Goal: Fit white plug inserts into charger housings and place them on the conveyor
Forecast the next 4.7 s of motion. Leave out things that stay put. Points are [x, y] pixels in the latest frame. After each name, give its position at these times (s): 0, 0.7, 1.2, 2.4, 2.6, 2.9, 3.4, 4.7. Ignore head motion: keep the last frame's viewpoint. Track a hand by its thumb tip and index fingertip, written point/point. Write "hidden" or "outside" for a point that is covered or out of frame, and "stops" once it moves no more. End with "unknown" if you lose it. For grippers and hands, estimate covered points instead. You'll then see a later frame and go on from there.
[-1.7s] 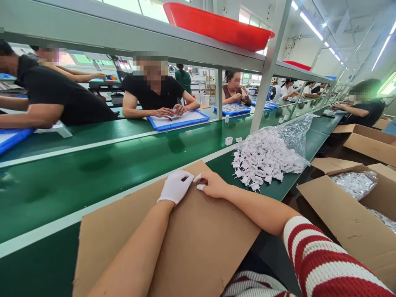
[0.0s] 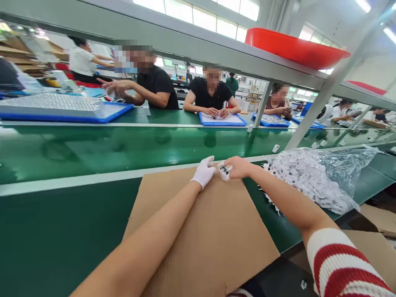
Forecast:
white charger housing: [224, 172] [216, 177] [214, 176] [209, 180] [209, 180] [208, 181] [211, 175] [71, 165]
white two-pin plug insert: hidden [231, 169] [230, 173] [212, 175] [211, 175] [211, 177] [211, 170] [63, 158]
white charger housing: [276, 148] [276, 148] [276, 148] [276, 148] [276, 148] [276, 148] [276, 148] [220, 152]
left hand: [215, 171]/[216, 157] [219, 183]/[219, 180] [221, 181]/[219, 177] [222, 180]/[218, 181] [221, 180]/[220, 177] [222, 180]/[223, 173] [220, 176]/[216, 175] [224, 158]/[221, 153]
right hand: [231, 175]/[226, 172] [227, 172]/[226, 169] [228, 177]/[227, 173] [223, 176]/[214, 174] [223, 175]/[216, 177] [224, 175]/[218, 176] [229, 172]/[225, 162] [236, 172]/[234, 166]

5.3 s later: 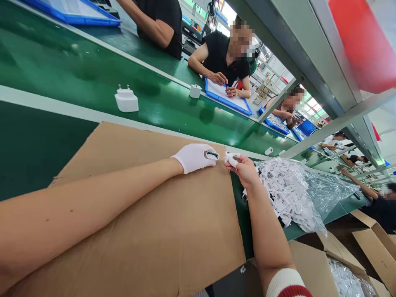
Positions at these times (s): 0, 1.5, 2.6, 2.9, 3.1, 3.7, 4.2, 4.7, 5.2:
white charger housing: [212, 155] [192, 157] [188, 122] [101, 91] hidden hidden hidden hidden hidden
white two-pin plug insert: [230, 159] [192, 154] [187, 117] [87, 75] hidden hidden hidden hidden hidden
white charger housing: [269, 151] [269, 151] [269, 151] [269, 151] [269, 151] [216, 126] [208, 156] [208, 160] [206, 160]
white two-pin plug insert: hidden hidden [246, 167] [248, 168] [246, 169] [240, 168] [232, 162] [211, 161] [194, 162]
left hand: [213, 162]/[213, 157] [217, 164]/[212, 161] [193, 122]/[189, 122] [198, 117]/[185, 90] [226, 141]/[240, 128] [220, 136]/[216, 130] [213, 162]/[210, 158] [212, 166]/[212, 159] [216, 164]/[208, 165]
right hand: [226, 161]/[228, 157] [226, 164]/[213, 154] [248, 167]/[243, 161] [237, 166]/[235, 164] [230, 167]/[230, 166] [220, 161]/[220, 156] [224, 154]/[226, 150] [222, 155]/[223, 152] [222, 164]/[210, 156]

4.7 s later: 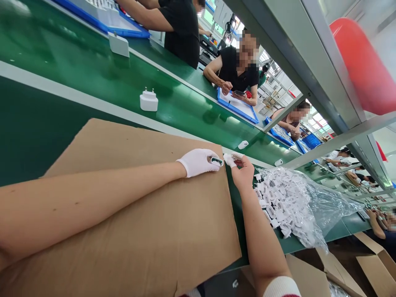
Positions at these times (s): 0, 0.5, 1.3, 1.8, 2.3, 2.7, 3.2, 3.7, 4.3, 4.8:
white charger housing: [216, 162] [214, 161] [216, 153] [197, 133] [173, 107] stops
white two-pin plug insert: [229, 159] [218, 158] [218, 148] [198, 126] [174, 98] stops
white charger housing: [243, 144] [243, 144] [243, 144] [243, 144] [219, 133] [223, 143] [223, 160] [216, 159] stops
white two-pin plug insert: hidden hidden hidden [248, 169] [219, 178] [228, 182] [237, 161] [224, 159] [220, 159] [215, 155]
left hand: [218, 168]/[218, 162] [222, 167]/[215, 167] [217, 153]/[212, 152] [198, 115]/[187, 96] [210, 142]/[216, 136] [213, 148]/[217, 142] [220, 166]/[219, 162] [221, 166]/[218, 163] [221, 166]/[219, 164] [219, 161]/[214, 158]
right hand: [228, 159]/[230, 156] [228, 168]/[217, 159] [243, 172]/[239, 164] [245, 169]/[244, 165] [222, 177]/[213, 178] [223, 182]/[222, 180] [229, 160]/[231, 156] [224, 161]/[224, 153] [227, 166]/[219, 160] [233, 168]/[233, 157]

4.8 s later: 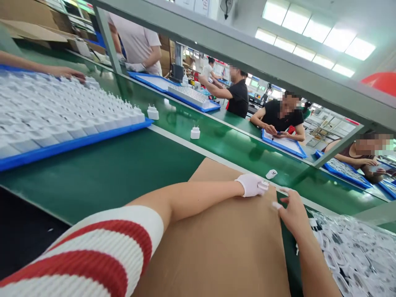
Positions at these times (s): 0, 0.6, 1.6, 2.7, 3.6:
white charger housing: [262, 189] hidden [227, 148] stops
white two-pin plug insert: [264, 185] hidden [230, 145] stops
white charger housing: [271, 174] [271, 174] [266, 187] [262, 186] [263, 190]
white two-pin plug insert: hidden [295, 207] [272, 197] [270, 194] [266, 191]
left hand: [265, 192]/[260, 188] [253, 152]/[248, 138] [260, 194]/[262, 185] [262, 193]/[262, 189] [266, 198]/[268, 192]
right hand: [279, 201]/[279, 189] [298, 212]/[293, 204] [270, 195]/[271, 193] [268, 198]/[266, 193] [271, 197]/[266, 195]

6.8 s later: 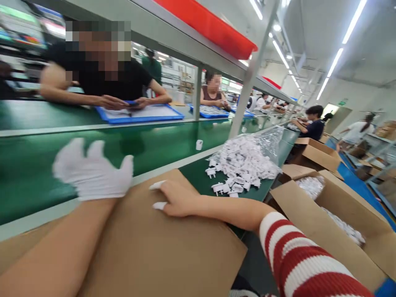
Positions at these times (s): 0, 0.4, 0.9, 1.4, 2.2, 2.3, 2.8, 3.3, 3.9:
white charger housing: [199, 144] [199, 144] [199, 144] [199, 144] [150, 156] [144, 162] [152, 188] [152, 189] [147, 186]
white two-pin plug insert: hidden [194, 182] [152, 192] [144, 214] [168, 185] [174, 180] [151, 183] [142, 189] [137, 182]
left hand: [138, 161]/[117, 140] [128, 161]/[126, 152] [137, 170]/[141, 167] [131, 170]/[136, 161] [155, 161]/[149, 160] [153, 168]/[148, 168] [166, 189]/[159, 189] [166, 188]/[163, 182] [160, 180]/[156, 180]
right hand: [152, 207]/[148, 193] [208, 178]/[205, 167] [170, 191]/[171, 180] [131, 228]/[135, 216] [152, 190]/[155, 187] [159, 184]/[162, 180] [160, 180]/[157, 179] [172, 184]/[164, 188] [160, 183]/[163, 167]

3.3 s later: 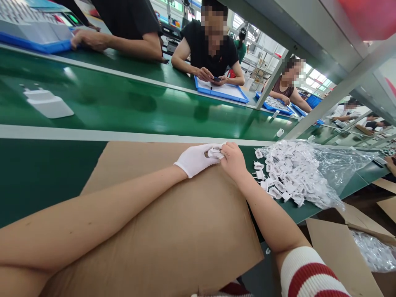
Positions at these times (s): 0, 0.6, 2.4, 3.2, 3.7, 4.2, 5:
white charger housing: [213, 154] [212, 150] [84, 94] [84, 94] [84, 94] [84, 94] hidden
white two-pin plug insert: [217, 151] [213, 143] [78, 84] [78, 84] [78, 84] [78, 84] hidden
left hand: [220, 158]/[218, 153] [218, 150]/[214, 148] [233, 147]/[226, 156] [232, 146]/[225, 157] [229, 148]/[226, 156] stops
right hand: [225, 157]/[219, 157] [218, 152]/[223, 140] [223, 160]/[230, 141] [221, 161]/[224, 146] [221, 161]/[223, 152] [227, 160]/[228, 148] [277, 160]/[280, 156]

